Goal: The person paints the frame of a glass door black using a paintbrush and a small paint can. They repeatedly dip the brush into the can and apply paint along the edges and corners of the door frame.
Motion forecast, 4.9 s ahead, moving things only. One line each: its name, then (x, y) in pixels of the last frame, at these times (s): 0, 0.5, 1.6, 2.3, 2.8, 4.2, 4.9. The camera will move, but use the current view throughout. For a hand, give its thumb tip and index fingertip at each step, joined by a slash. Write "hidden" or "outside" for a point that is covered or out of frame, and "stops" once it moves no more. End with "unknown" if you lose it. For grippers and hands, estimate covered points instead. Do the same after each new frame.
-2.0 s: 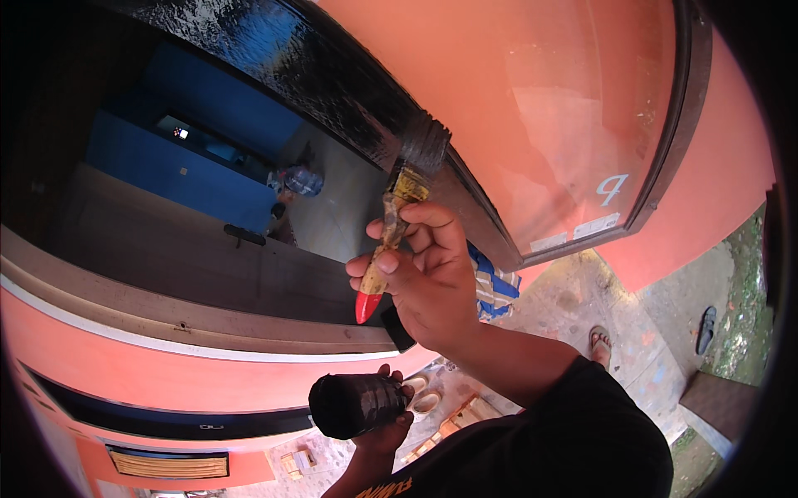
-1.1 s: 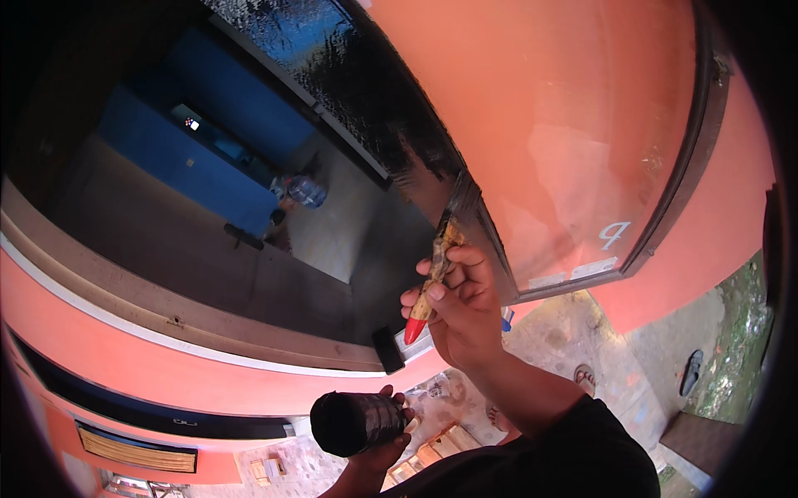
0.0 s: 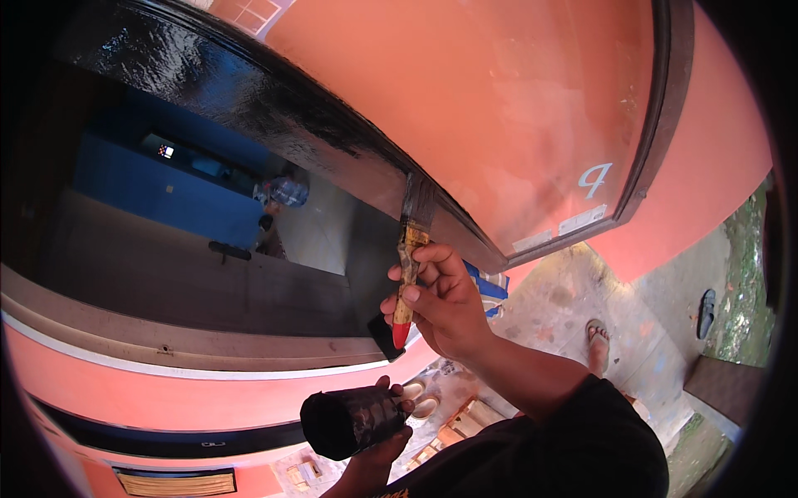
paintbrush with red-tipped wooden handle: (413, 251) (433, 264) (442, 276) (443, 274) (451, 281) (477, 324) (550, 307)
small black paint can: (352, 421) (352, 418) (352, 410) (356, 408) (359, 407) (361, 406) (418, 411)
left hand: (341, 410)/(383, 379) (344, 404)/(385, 376) (350, 393)/(392, 366) (355, 391)/(398, 365) (357, 389)/(401, 364) (362, 387)/(405, 362) (406, 395)/(443, 360)
right hand: (410, 291)/(415, 255) (427, 306)/(435, 269) (436, 310)/(444, 280) (438, 301)/(444, 274) (446, 311)/(451, 284) (475, 348)/(470, 327) (545, 328)/(541, 306)

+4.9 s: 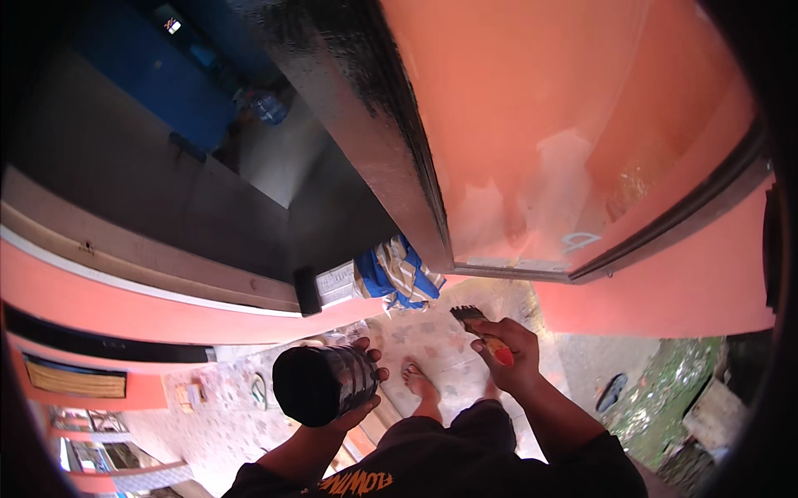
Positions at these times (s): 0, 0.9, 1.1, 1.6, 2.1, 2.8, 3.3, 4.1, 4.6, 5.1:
paintbrush with red-tipped wooden handle: (484, 331) (510, 163) (495, 223) (500, 206) (507, 167) (528, 39) (508, 202) (478, 251) (474, 259) (472, 267)
small black paint can: (323, 383) (362, 408) (365, 406) (375, 406) (382, 405) (387, 405) (384, 408) (386, 406) (384, 406) (376, 400)
left hand: (316, 363)/(363, 341) (356, 388)/(393, 362) (362, 389)/(397, 362) (361, 382)/(403, 364) (364, 376)/(410, 360) (376, 365)/(418, 359) (375, 371)/(415, 362) (385, 365)/(421, 360) (386, 366)/(420, 361) (376, 363)/(410, 354)
right hand: (472, 348)/(476, 327) (500, 204)/(530, 169) (492, 240)/(506, 222) (498, 228)/(524, 205) (506, 194)/(536, 165) (521, 113)/(568, 50) (504, 230)/(527, 216) (478, 269)/(484, 259) (472, 275)/(480, 267) (469, 277)/(476, 271)

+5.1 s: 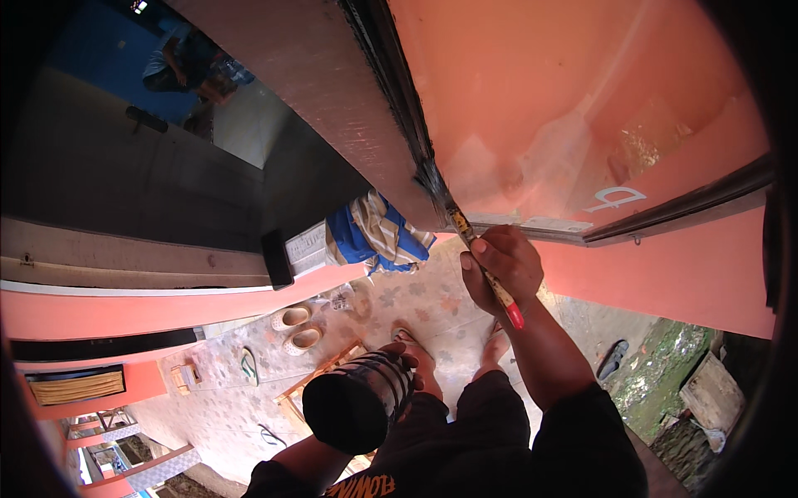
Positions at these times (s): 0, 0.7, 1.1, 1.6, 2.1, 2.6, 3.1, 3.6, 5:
paintbrush with red-tipped wooden handle: (468, 237) (475, 248) (491, 265) (524, 303) (579, 467) outside outside outside outside
small black paint can: (355, 402) (364, 397) (378, 395) (407, 386) (374, 388) (344, 418) (348, 433) (365, 420) (364, 415)
left hand: (353, 358)/(393, 344) (359, 354)/(402, 340) (377, 349)/(416, 330) (374, 362)/(423, 334) (408, 422)/(362, 358) (293, 427)/(338, 382) (311, 434)/(345, 399) (301, 409)/(358, 385) (282, 397)/(348, 369)
right hand: (463, 248)/(473, 244) (471, 263)/(483, 258) (487, 274)/(497, 265) (526, 314)/(534, 305) outside/(642, 411) outside outside outside outside

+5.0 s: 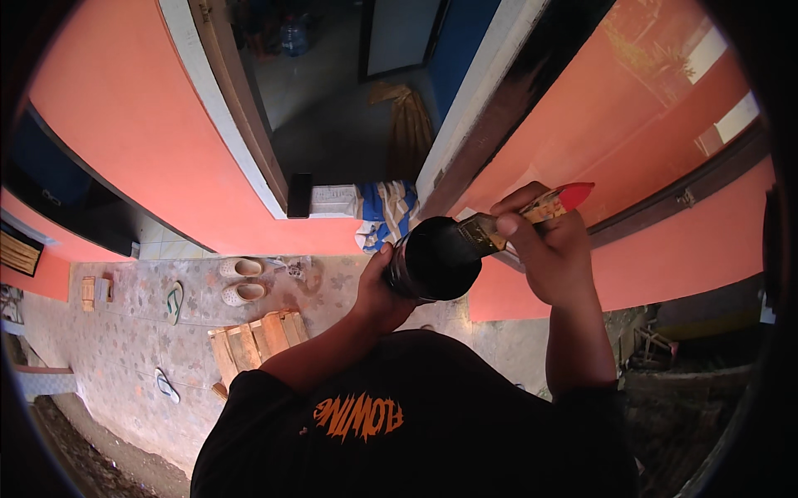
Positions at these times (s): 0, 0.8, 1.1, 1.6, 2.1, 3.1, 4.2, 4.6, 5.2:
paintbrush with red-tipped wooden handle: (501, 228) (508, 222) (485, 253) (483, 267) (494, 271) (523, 242) (531, 244) (553, 248) (560, 247)
small black paint can: (434, 260) (434, 255) (433, 256) (425, 260) (416, 271) (464, 265) (424, 277) (445, 270) (494, 260)
left hand: (381, 237)/(428, 234) (384, 241)/(423, 233) (388, 241)/(427, 239) (384, 248)/(419, 246) (382, 260)/(416, 256) (460, 270)/(465, 249) (455, 303)/(436, 254) (470, 306)/(456, 259) (514, 283)/(491, 244)
right hand: (500, 218)/(498, 213) (521, 199)/(511, 200) (465, 267)/(474, 245) (470, 277)/(476, 255) (518, 258)/(507, 258) (539, 233)/(525, 231) (545, 239)/(536, 235) (569, 246)/(559, 240) (576, 244)/(566, 238)

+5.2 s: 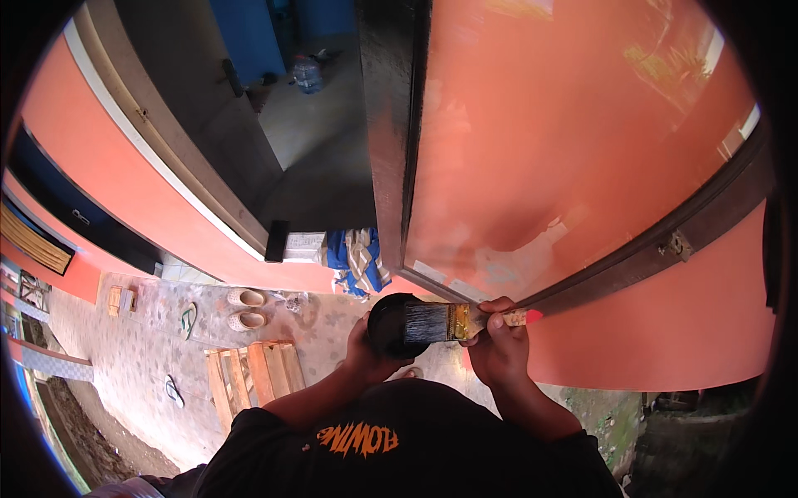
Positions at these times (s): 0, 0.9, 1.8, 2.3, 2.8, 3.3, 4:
paintbrush with red-tipped wooden handle: (474, 320) (481, 301) (511, 103) (493, 127) (494, 108) (492, 94) (472, 122)
small black paint can: (398, 326) (400, 308) (344, 264) (350, 252) (350, 249) (354, 253) (357, 256)
left hand: (408, 356)/(408, 307) (408, 328)/(408, 298) (342, 273)/(368, 256) (359, 287)/(373, 246) (353, 274)/(377, 243) (359, 287)/(381, 247) (363, 288)/(382, 248)
right hand: (497, 317)/(485, 309) (502, 296)/(494, 288) (509, 144)/(554, 125) (478, 161)/(518, 143) (472, 151)/(517, 127) (470, 131)/(512, 110) (458, 144)/(488, 133)

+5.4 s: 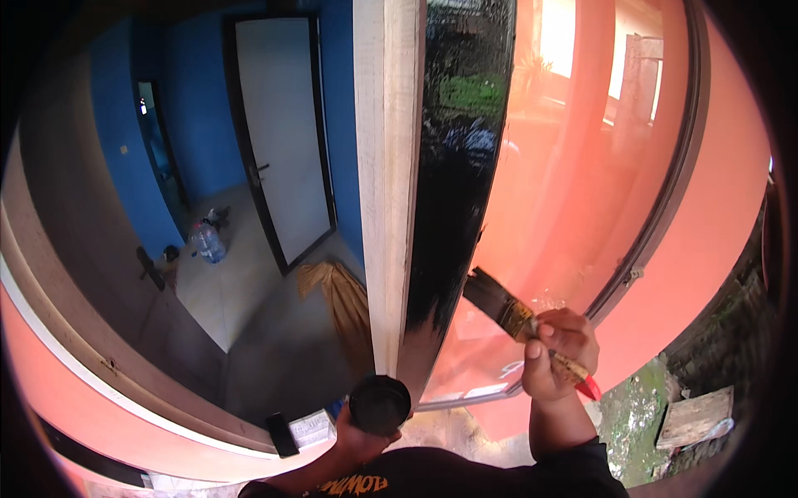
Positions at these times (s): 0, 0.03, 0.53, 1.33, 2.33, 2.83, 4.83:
paintbrush with red-tipped wooden handle: (526, 327) (527, 327) (539, 341) (608, 395) (540, 445) (485, 439) (552, 466)
small black paint can: (379, 405) (376, 404) (363, 405) (380, 425) (468, 468) (438, 454) (551, 459)
left hand: (349, 397)/(388, 387) (345, 395)/(385, 386) (334, 394)/(373, 388) (381, 405)/(422, 406) (488, 448)/(505, 450) (458, 441)/(474, 441) (555, 455)/(554, 468)
right hand: (525, 341)/(542, 332) (526, 340)/(544, 330) (552, 356)/(564, 339) (627, 405)/(630, 388) (552, 455)/(551, 448) (489, 448)/(484, 444) outside

